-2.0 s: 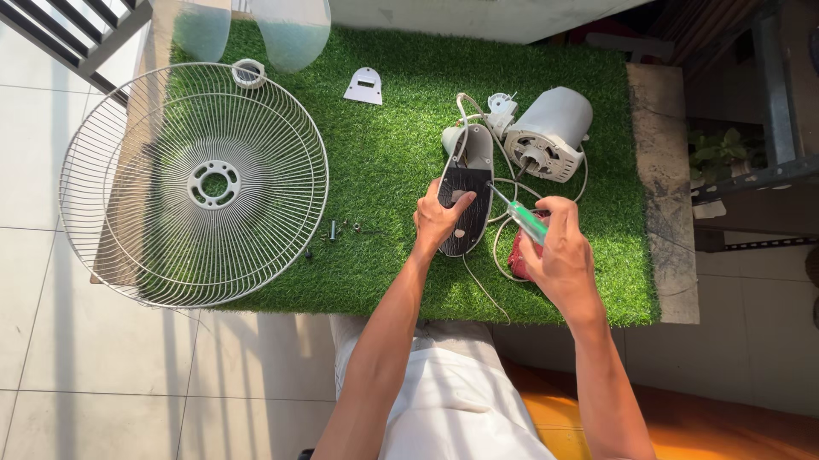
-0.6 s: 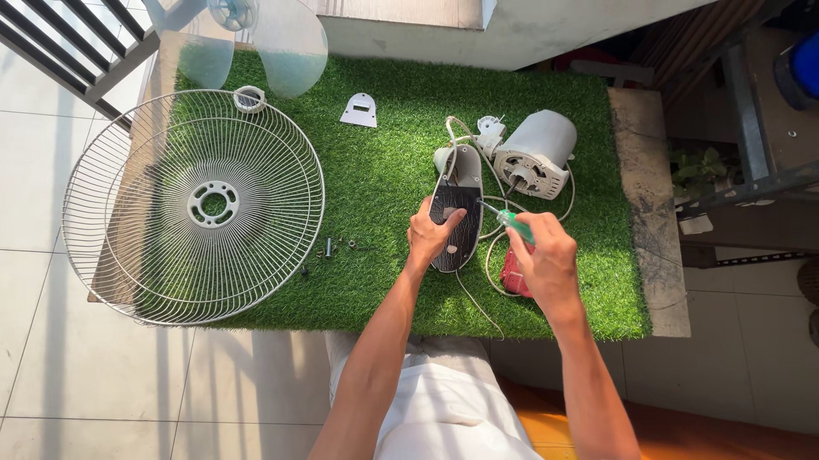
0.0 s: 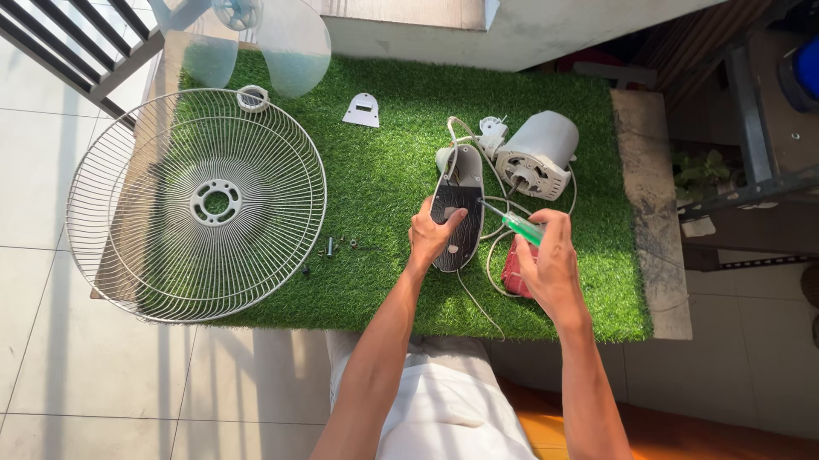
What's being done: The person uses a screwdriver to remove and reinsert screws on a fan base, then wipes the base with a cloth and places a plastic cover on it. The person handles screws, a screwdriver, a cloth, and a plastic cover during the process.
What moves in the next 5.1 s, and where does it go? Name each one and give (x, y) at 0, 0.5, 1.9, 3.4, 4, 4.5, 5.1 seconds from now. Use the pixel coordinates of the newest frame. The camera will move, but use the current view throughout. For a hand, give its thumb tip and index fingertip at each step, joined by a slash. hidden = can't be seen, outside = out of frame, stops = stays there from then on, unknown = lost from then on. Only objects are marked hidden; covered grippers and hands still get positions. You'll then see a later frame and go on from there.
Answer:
right hand: (518, 234)/(536, 215) (518, 218)/(532, 214) (531, 224)/(543, 220) (518, 228)/(527, 217) (503, 226)/(513, 216) (512, 229)/(524, 219) (506, 223)/(522, 210)

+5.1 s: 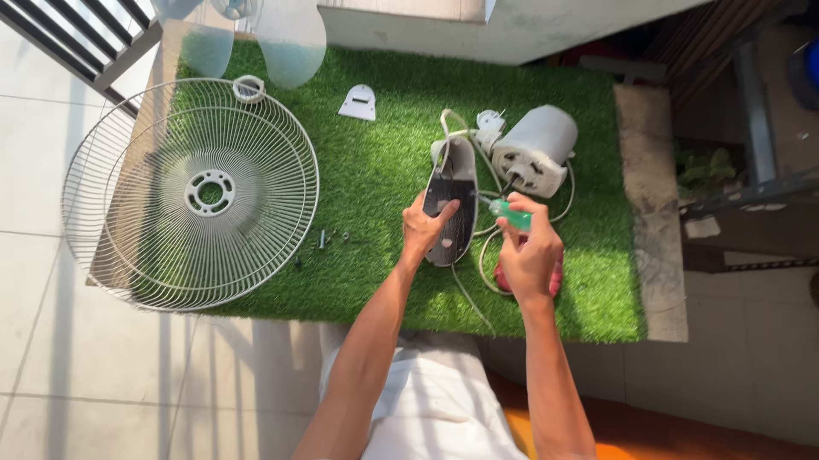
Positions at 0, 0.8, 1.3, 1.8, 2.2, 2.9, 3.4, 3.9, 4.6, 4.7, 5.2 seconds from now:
green-handled screwdriver: (504, 211) (505, 210) (515, 222) (500, 246) (418, 263) (294, 295) (244, 336) (288, 319) (346, 306) (362, 305) (396, 307)
small dark screw: (298, 263) (298, 263) (298, 263) (298, 263) (298, 263) (298, 263) (298, 263) (294, 273) (379, 233) (394, 227) (427, 229)
left hand: (456, 204)/(444, 198) (458, 204)/(446, 194) (460, 204)/(441, 193) (432, 217)/(414, 204) (412, 258)/(420, 248) (298, 299)/(306, 283) (238, 335)/(244, 316) (289, 322)/(293, 307) (356, 320)/(352, 297) (369, 326)/(365, 296) (402, 326)/(402, 293)
right hand: (499, 216)/(515, 204) (505, 215)/(519, 211) (521, 228)/(538, 220) (527, 255)/(532, 253) (443, 279)/(436, 265) (350, 284)/(343, 275) (293, 279)/(290, 261) (293, 277)/(292, 269) (382, 243)/(377, 233) (404, 233)/(393, 226) (437, 236)/(428, 225)

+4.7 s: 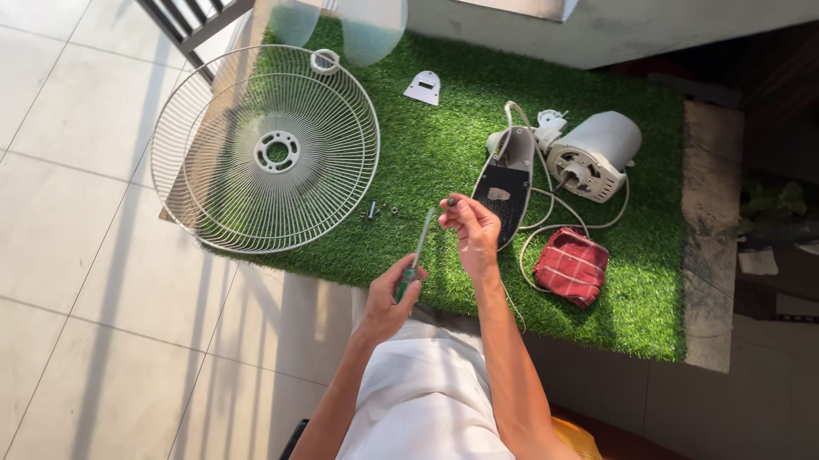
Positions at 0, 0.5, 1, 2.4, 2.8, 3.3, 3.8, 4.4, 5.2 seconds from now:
green-handled screwdriver: (413, 266) (450, 266) (452, 267) (438, 254) (442, 250) (448, 236) (450, 234) (456, 222) hidden
small dark screw: (452, 202) (487, 202) (486, 205) (463, 193) (471, 197) (480, 183) (481, 183) (480, 181) hidden
left hand: (418, 286)/(418, 259) (453, 284)/(458, 254) (450, 281)/(462, 256) (442, 279)/(439, 246) (442, 270)/(441, 242) (448, 252)/(449, 228) (452, 248)/(451, 224) (458, 231)/(461, 233) (481, 206)/(474, 214)
right hand: (463, 205)/(453, 197) (499, 205)/(492, 194) (496, 207)/(491, 197) (505, 196)/(543, 180) (497, 204)/(505, 197) (492, 206)/(502, 198) stops

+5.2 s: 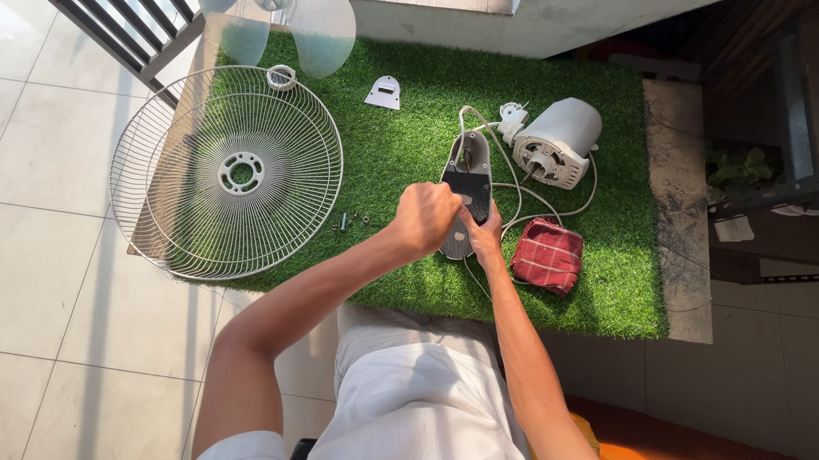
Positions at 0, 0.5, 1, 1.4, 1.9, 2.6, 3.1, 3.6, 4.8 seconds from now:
white fan base with black plate: (466, 194) (467, 194) (441, 194) (443, 195) stops
left hand: (443, 211)/(437, 220) (450, 220)/(454, 214) (420, 214)/(431, 199) (401, 210)/(398, 191) (404, 206)/(392, 202) (389, 220)/(411, 202) (390, 205)/(382, 184) (385, 217)/(385, 199) (399, 215)/(399, 199)
right hand: (458, 209)/(469, 200) (459, 215)/(473, 197) (439, 207)/(459, 196) (440, 201)/(445, 200) stops

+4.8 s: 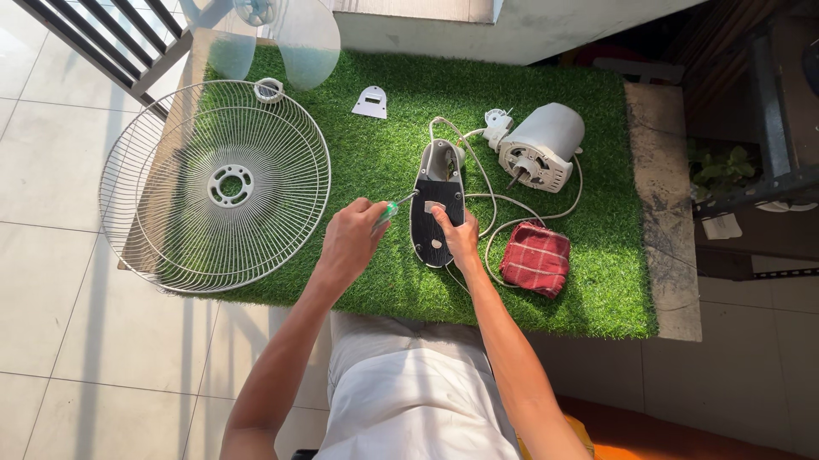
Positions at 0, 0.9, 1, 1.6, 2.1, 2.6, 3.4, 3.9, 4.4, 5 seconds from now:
green-handled screwdriver: (388, 211) (386, 210) (384, 211) (384, 215) (384, 214) (395, 215) (382, 214) (389, 214) (398, 211) (405, 212)
left hand: (387, 223)/(386, 208) (391, 213)/(385, 207) (388, 215)/(383, 207) (383, 223)/(384, 206) (388, 221)/(366, 197) (394, 227)/(395, 212) (392, 215)/(381, 212) (389, 232)/(396, 215) (400, 217)/(393, 211) (404, 227)/(403, 197)

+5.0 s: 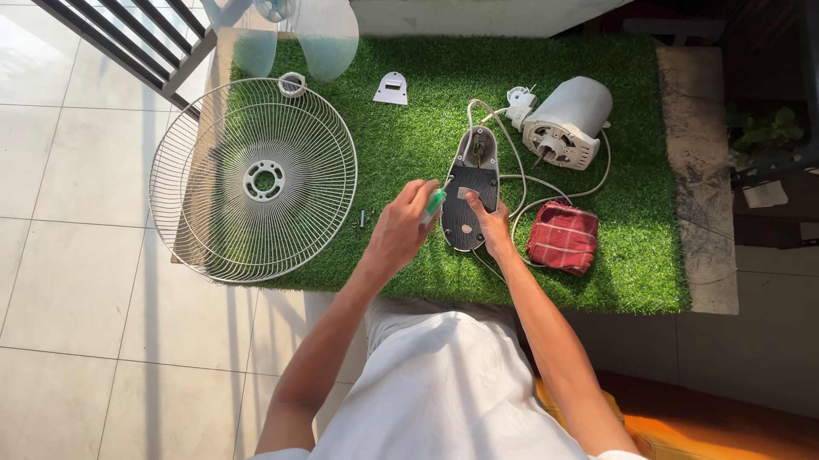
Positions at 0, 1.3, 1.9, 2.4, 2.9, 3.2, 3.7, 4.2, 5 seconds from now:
green-handled screwdriver: (436, 201) (426, 196) (429, 195) (420, 195) (423, 197) (424, 201) (425, 199) (421, 195) (429, 194)
left hand: (437, 215)/(434, 185) (433, 202)/(418, 175) (427, 214)/(431, 199) (429, 201)/(402, 183) (422, 213)/(426, 199) (430, 210)/(416, 178) (435, 202)/(421, 206) (422, 208)/(414, 175) (436, 214)/(439, 182)

